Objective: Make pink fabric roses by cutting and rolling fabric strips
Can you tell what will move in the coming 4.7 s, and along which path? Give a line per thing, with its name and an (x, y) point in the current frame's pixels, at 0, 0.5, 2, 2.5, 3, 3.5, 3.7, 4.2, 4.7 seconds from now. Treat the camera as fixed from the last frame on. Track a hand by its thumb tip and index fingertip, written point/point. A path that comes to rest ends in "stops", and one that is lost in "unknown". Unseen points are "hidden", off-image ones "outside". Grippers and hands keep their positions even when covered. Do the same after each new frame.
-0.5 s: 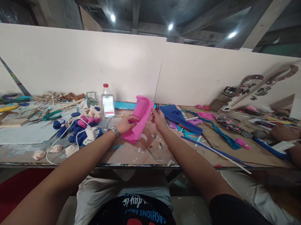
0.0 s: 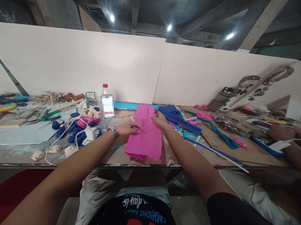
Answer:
pink fabric sheet: (145, 131) (143, 129) (133, 116) (137, 124) (139, 120) (132, 108) (131, 108) stops
small pink-handled scissors: (156, 112) (156, 113) (147, 115) (147, 116) (156, 111) (150, 111) (142, 119) (136, 135) (136, 134)
left hand: (140, 133)/(144, 131) (135, 129)/(142, 119) (131, 115)/(128, 109) (132, 115)/(132, 114) (137, 124)/(136, 121) (130, 113)/(126, 110) (130, 112)/(126, 109) (129, 110)/(125, 106) (128, 109)/(125, 105)
right hand: (151, 116)/(154, 114) (153, 119)/(152, 117) (143, 116)/(143, 118) (144, 114)/(142, 116) (150, 109)/(151, 113) (152, 107)/(146, 111) (141, 116)/(139, 118) (134, 135)/(133, 137) (135, 132)/(134, 136)

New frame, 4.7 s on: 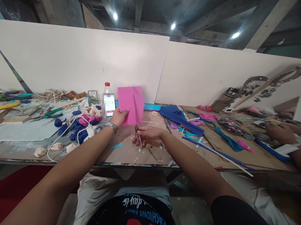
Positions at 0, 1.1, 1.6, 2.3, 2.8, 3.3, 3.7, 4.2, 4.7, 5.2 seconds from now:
small pink-handled scissors: (138, 134) (139, 130) (140, 126) stops
left hand: (130, 109)/(126, 104) (132, 111)/(130, 109) (135, 113)/(133, 112) (135, 113)/(130, 107) (134, 113)/(130, 110) (137, 116)/(131, 110) (138, 117)/(132, 111) (139, 118)/(134, 111) stops
right hand: (136, 132)/(135, 135) (137, 124)/(137, 129) (138, 121)/(137, 124) (136, 130)/(135, 130) (135, 133)/(136, 133) (136, 132)/(135, 132) (135, 130)/(134, 132) stops

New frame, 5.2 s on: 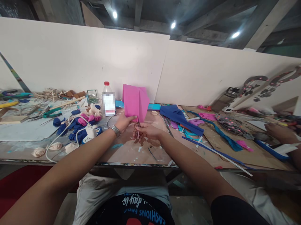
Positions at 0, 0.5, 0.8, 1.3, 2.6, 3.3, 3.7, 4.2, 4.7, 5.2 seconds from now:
left hand: (139, 116)/(135, 111) (135, 111)/(133, 109) (135, 112)/(133, 109) (136, 113)/(133, 110) (134, 110)/(131, 105) stops

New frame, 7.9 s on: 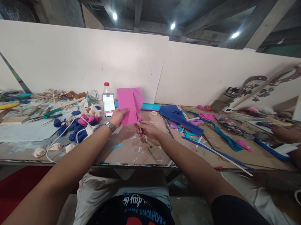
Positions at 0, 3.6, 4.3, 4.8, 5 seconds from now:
pink fabric sheet: (130, 105) hidden (132, 110) stops
small pink-handled scissors: (139, 124) (144, 121) (144, 126) (145, 125) (142, 128)
right hand: (136, 122)/(135, 128) (143, 120)/(146, 129) (141, 122)/(144, 130) (140, 119)/(147, 126) (136, 124)/(144, 129)

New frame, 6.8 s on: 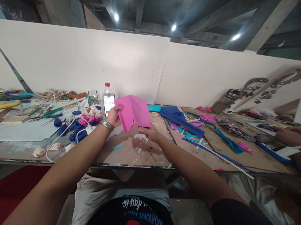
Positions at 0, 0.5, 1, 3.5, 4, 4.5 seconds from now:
right hand: (137, 128)/(142, 131) (135, 130)/(137, 129) (137, 126)/(143, 132) (140, 121)/(144, 131) unknown

